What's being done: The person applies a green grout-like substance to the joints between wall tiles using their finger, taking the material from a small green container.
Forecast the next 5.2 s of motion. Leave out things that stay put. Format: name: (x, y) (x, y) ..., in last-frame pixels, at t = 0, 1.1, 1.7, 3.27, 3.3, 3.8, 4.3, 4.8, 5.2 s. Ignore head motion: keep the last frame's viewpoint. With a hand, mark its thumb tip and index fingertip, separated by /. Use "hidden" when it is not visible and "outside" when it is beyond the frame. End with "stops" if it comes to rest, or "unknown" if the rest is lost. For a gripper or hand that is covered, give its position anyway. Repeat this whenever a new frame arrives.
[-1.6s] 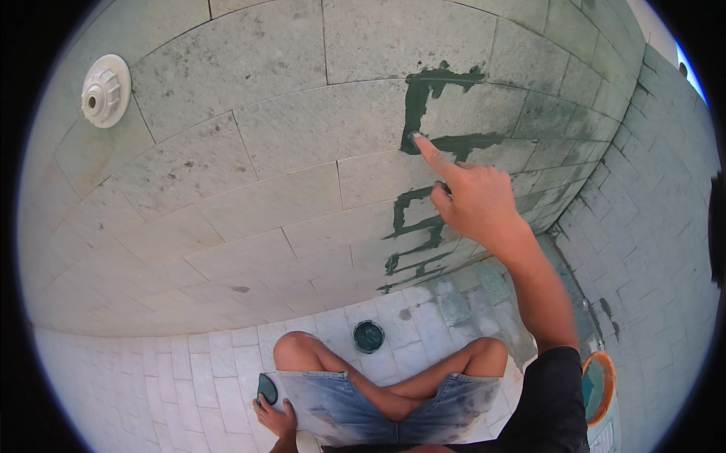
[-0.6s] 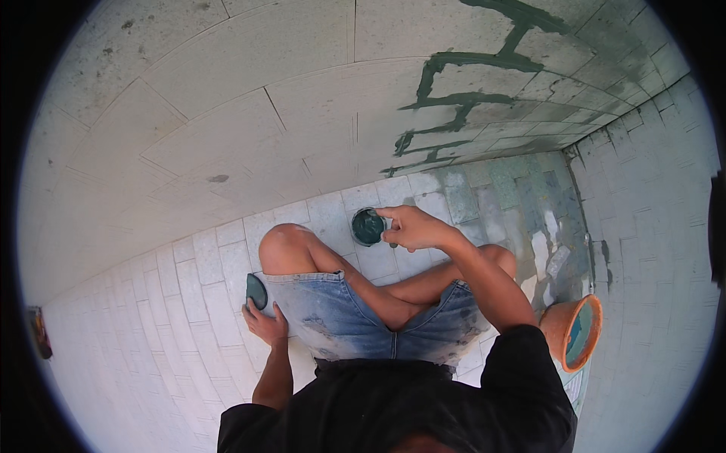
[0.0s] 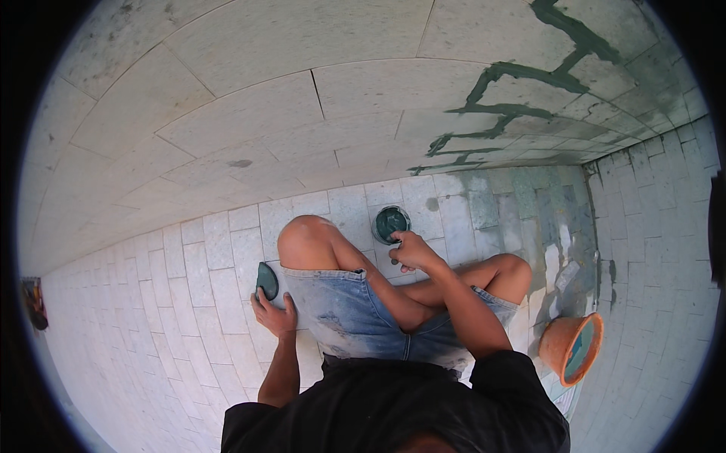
right hand: (390, 255)/(392, 235) (405, 252)/(401, 232) (454, 200)/(457, 170) (590, 35)/outside (592, 34)/outside (590, 46)/(627, 12) (619, 60)/(637, 21) (593, 53)/(616, 6) (596, 53)/(636, 24)

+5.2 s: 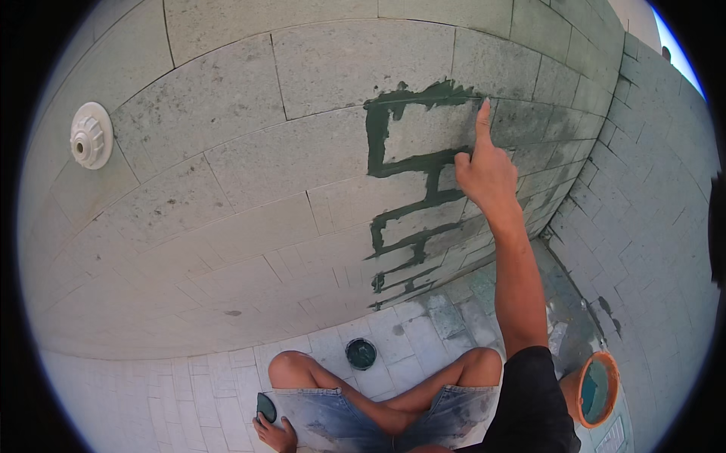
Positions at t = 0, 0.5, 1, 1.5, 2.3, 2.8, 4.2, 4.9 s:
right hand: (466, 159)/(491, 103) (468, 170)/(482, 107) (480, 138)/(484, 94) (449, 150)/(473, 105) (426, 167)/(444, 101) (471, 154)/(488, 103) (473, 148)/(501, 106) (393, 344)/(380, 311)

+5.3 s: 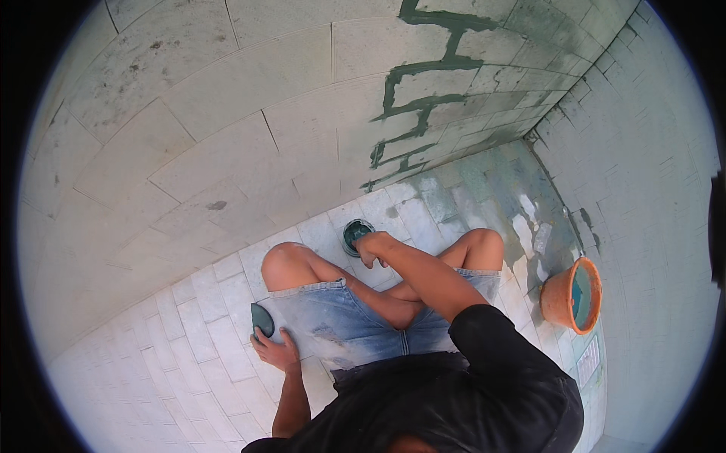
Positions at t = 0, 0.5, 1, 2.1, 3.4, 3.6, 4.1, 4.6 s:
left hand: (281, 330)/(254, 328) (276, 328)/(250, 327) (308, 371)/(287, 357) (314, 376)/(292, 363) (321, 305)/(292, 312) (333, 291)/(293, 300) (333, 290)/(293, 300) (344, 291)/(300, 295)
right hand: (374, 266)/(361, 249) (361, 256)/(361, 253) (376, 215)/(369, 202) (352, 265)/(355, 254) (490, 1)/outside (492, 13)/outside (490, 5)/outside outside

